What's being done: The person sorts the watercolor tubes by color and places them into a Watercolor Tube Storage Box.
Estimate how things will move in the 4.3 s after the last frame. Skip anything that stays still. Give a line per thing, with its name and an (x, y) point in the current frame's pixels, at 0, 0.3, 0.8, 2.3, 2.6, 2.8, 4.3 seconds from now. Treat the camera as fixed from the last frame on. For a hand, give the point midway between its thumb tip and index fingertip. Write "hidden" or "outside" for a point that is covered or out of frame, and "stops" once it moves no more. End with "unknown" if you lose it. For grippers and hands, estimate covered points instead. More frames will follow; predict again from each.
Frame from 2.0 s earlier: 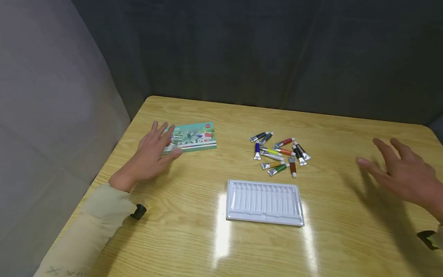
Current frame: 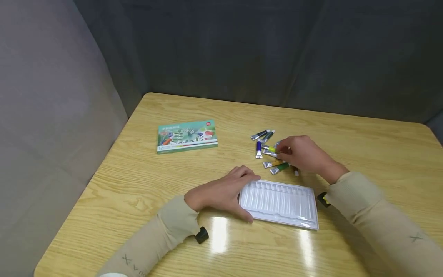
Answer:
white paint tube: (274, 154) (273, 154) (271, 154) (252, 187) stops
left hand: (263, 196) (263, 195) (263, 196) (262, 193) (261, 191) (261, 191) (261, 187)
right hand: (283, 154) (279, 155) (278, 154) (260, 186) stops

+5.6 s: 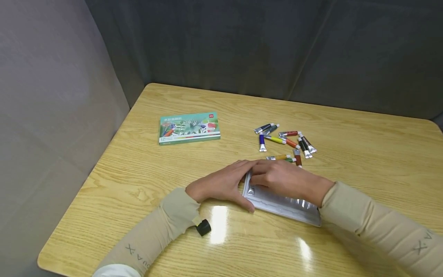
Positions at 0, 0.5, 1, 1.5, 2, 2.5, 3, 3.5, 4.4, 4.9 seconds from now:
right hand: (258, 183) (258, 183) (258, 183) (259, 181) (257, 181) (265, 177) (282, 164) (288, 147) (280, 143) (277, 144)

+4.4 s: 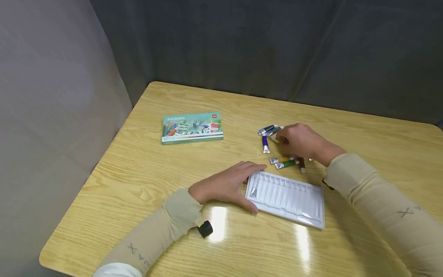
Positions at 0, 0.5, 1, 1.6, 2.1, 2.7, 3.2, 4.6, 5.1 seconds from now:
lemon yellow paint tube: (277, 140) (279, 144) (279, 145) (277, 160) (271, 171) hidden hidden (261, 186) (261, 186)
right hand: (284, 145) (281, 146) (282, 149) (281, 160) (276, 169) (268, 184) stops

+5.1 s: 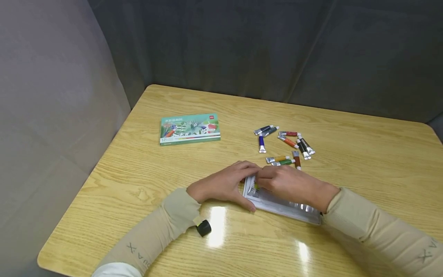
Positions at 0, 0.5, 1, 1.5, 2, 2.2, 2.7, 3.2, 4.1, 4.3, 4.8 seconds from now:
ochre yellow paint tube: (278, 158) (278, 158) (278, 158) (276, 159) (275, 158) (273, 158) (272, 158) (270, 167) hidden hidden hidden
right hand: (265, 184) (271, 180) (285, 159) (281, 158) (279, 158) (277, 157) (277, 158) (275, 166) (270, 183) (268, 185) (267, 187)

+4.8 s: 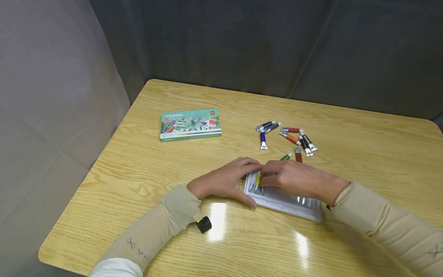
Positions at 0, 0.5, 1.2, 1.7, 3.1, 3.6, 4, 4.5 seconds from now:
right hand: (269, 184) (270, 183) (272, 184) (271, 183) (278, 175) (289, 162) (298, 154) (300, 145)

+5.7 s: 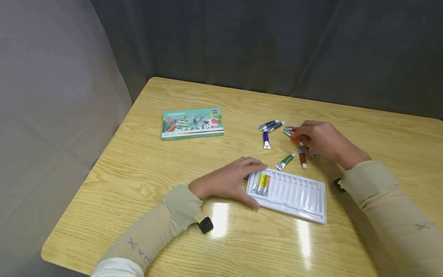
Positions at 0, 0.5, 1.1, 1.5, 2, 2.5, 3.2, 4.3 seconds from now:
orange-red paint tube: (294, 137) (292, 139) (289, 143) (292, 143) (292, 145) (288, 157) (282, 171) (272, 182)
right hand: (301, 138) (296, 143) (289, 146) (291, 146) (294, 146) (290, 156) (283, 171) (278, 177)

